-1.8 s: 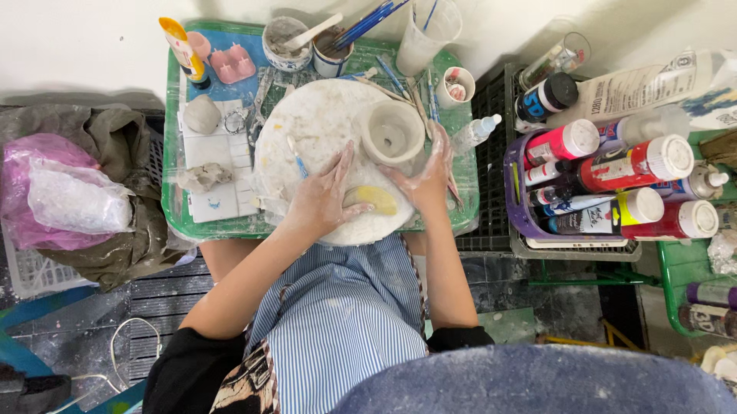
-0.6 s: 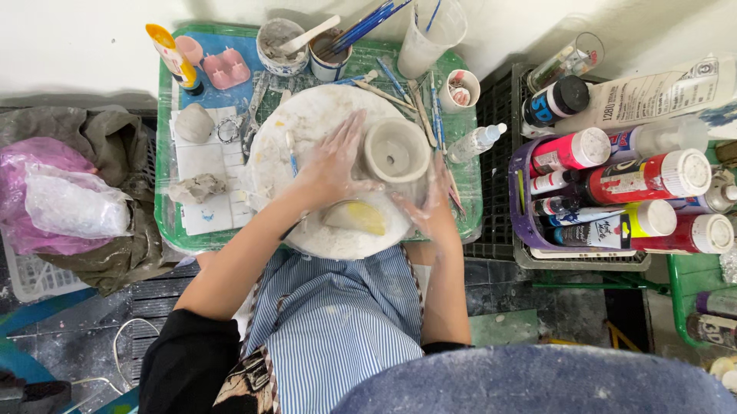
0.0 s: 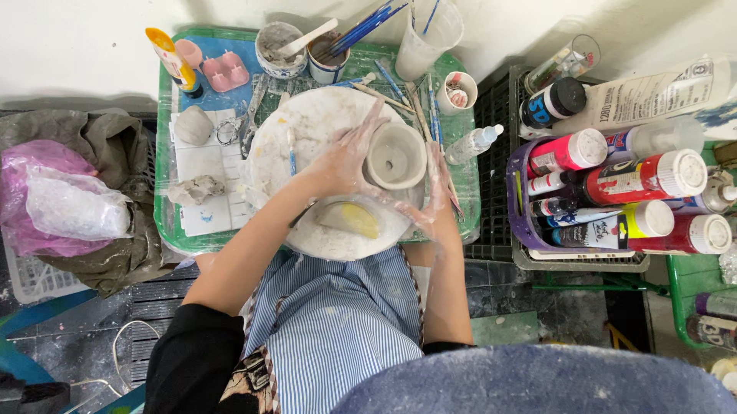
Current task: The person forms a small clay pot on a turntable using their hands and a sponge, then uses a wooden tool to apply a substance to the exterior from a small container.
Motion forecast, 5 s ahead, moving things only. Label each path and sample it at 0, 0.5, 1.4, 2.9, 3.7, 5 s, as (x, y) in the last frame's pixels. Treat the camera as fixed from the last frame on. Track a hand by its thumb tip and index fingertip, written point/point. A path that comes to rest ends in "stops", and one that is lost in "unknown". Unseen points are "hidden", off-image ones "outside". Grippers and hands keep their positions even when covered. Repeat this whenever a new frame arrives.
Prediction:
small gray clay pot: (395, 156) (400, 163) (400, 163) (363, 151) (360, 153) (349, 152)
left hand: (385, 204)/(376, 100) (374, 204)/(363, 107) (293, 199)/(265, 141) (358, 191)/(334, 105) (354, 205)/(328, 104) (285, 211)/(270, 175)
right hand: (391, 206)/(430, 147) (440, 167)/(451, 136) (450, 158)/(435, 130) (408, 129)/(384, 102) (428, 131)/(407, 106) (408, 164)/(407, 129)

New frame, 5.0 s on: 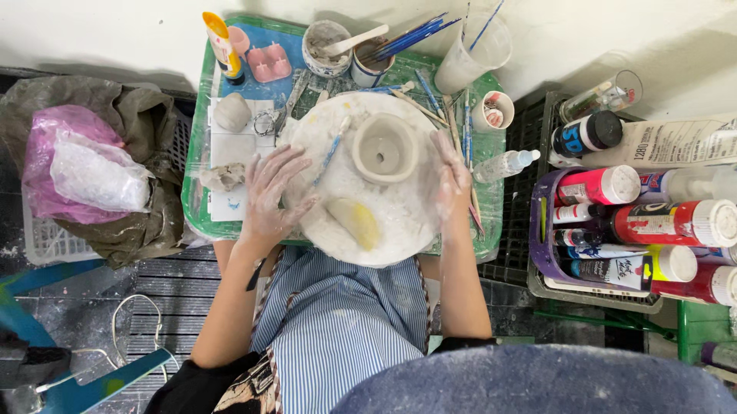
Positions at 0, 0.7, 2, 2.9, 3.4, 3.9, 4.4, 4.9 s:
small gray clay pot: (385, 148) (385, 148) (375, 151) (366, 161) (368, 174) (387, 193) (402, 183) (400, 160)
yellow sponge: (354, 221) (354, 221) (392, 230) (251, 166) (261, 166) stops
blue-handled sculpting tool: (332, 151) (330, 171) hidden hidden hidden hidden hidden hidden
left hand: (317, 198)/(307, 162) (321, 187)/(309, 148) (372, 245)/(378, 215) (268, 187)/(273, 153) (301, 230)/(309, 209) (340, 232)/(329, 198) (368, 253)/(361, 227) (369, 261)/(335, 206)
right hand: (440, 168)/(442, 133) (468, 80)/(483, 64) (402, 192)/(396, 157) (400, 185)/(387, 157) (401, 200)/(393, 174) (420, 224)/(411, 192) (432, 225)/(426, 192) (424, 218)/(423, 182)

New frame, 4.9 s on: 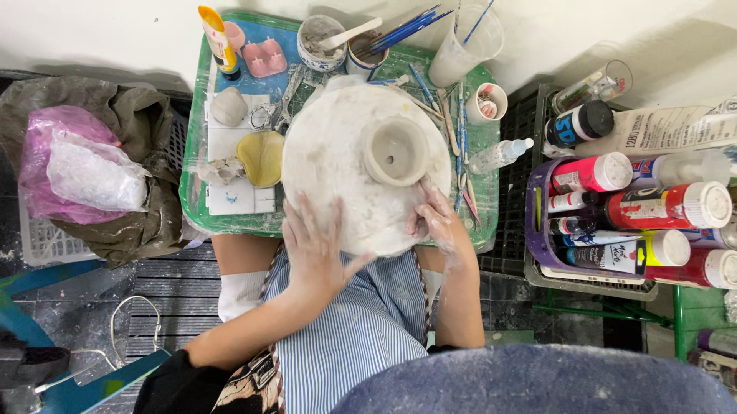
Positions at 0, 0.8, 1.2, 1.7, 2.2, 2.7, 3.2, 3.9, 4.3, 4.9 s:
small gray clay pot: (395, 151) (359, 147) (354, 162) (358, 173) stops
left hand: (367, 250)/(331, 196) (360, 263)/(352, 221) (342, 207)/(318, 160) (367, 221)/(331, 131) (375, 219)/(330, 117) (375, 225)/(332, 113) (367, 222)/(323, 110) (361, 225)/(334, 110) (363, 225)/(336, 117) (358, 227)/(322, 136)
right hand: (420, 208)/(419, 172) (392, 209)/(391, 167) (388, 216)/(387, 177) (386, 193)/(406, 154) (404, 172)/(391, 141) (404, 147)/(372, 131) (396, 137)/(386, 122) (391, 189)/(394, 148) (403, 181)/(409, 147) (398, 194)/(421, 150)

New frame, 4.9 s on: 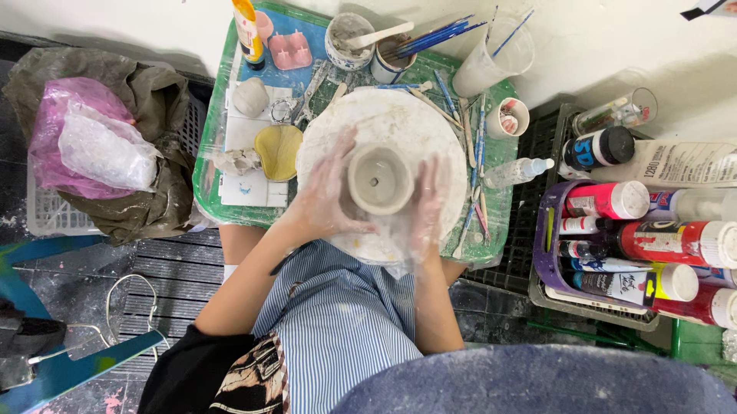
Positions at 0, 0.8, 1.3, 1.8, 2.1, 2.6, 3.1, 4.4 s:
small gray clay pot: (380, 179) (382, 184) (384, 189) (383, 184) (381, 185) (379, 182) (379, 182) (409, 192)
left hand: (374, 230)/(351, 137) (394, 228)/(368, 151) (386, 241)/(371, 145) (383, 243)/(358, 145) (384, 237)/(357, 147) (340, 195)/(322, 140) (342, 198)/(333, 143) (359, 223)/(338, 163)
right hand: (419, 202)/(444, 160) (439, 197)/(424, 151) (438, 165)/(410, 145) (449, 169)/(433, 138) (445, 163)/(418, 135) (501, 155)/(502, 130) (479, 43)/(503, 68) (473, 206)/(446, 170)

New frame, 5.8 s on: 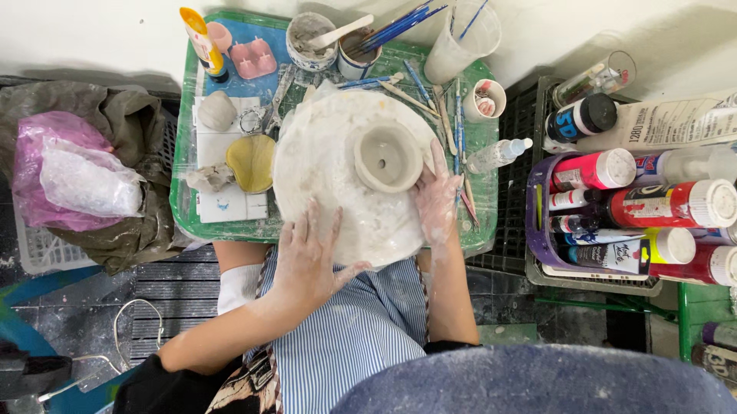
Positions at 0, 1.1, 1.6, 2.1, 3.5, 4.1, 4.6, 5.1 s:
small gray clay pot: (388, 158) (356, 172) (373, 196) (384, 195) (399, 173) (399, 173) (397, 180) (395, 172)
left hand: (364, 265)/(335, 206) (328, 248)/(326, 222) (366, 242)/(343, 154) (391, 252)/(356, 170) (357, 209)/(327, 156) (372, 219)/(354, 164) (354, 161)/(366, 123) (346, 134)/(387, 117)
right hand: (462, 177)/(435, 142) (416, 196)/(410, 151) (449, 217)/(430, 175) (436, 225)/(440, 174) (451, 244)/(457, 204) (452, 46)/(469, 36) (409, 192)/(427, 145) (382, 194)/(410, 141)

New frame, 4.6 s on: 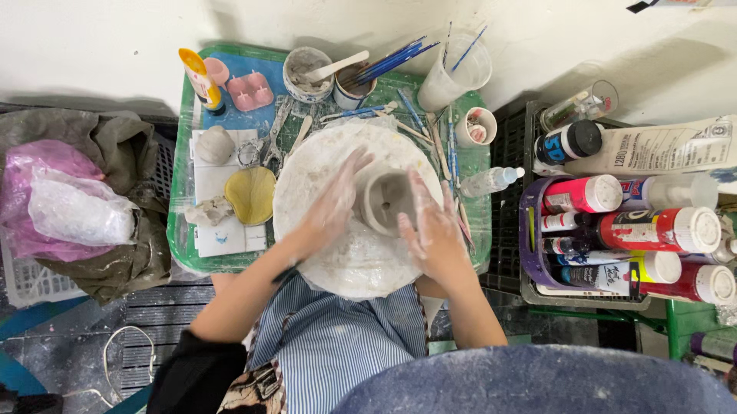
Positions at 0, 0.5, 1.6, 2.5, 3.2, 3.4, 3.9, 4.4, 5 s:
left hand: (349, 187)/(359, 148) (339, 160)/(379, 141) (311, 164)/(341, 126) (305, 155)/(337, 122) (305, 156)/(336, 121) (307, 157)/(337, 122) (309, 157)/(339, 120) (310, 159)/(343, 122) (318, 150)/(361, 123)
right hand: (401, 214)/(418, 169) (375, 216)/(401, 166) (379, 209)/(377, 163) (360, 227)/(340, 172) (365, 264)/(351, 203) (383, 224)/(392, 159) (426, 277)/(422, 226) (432, 59)/(459, 40) (448, 220)/(432, 175)

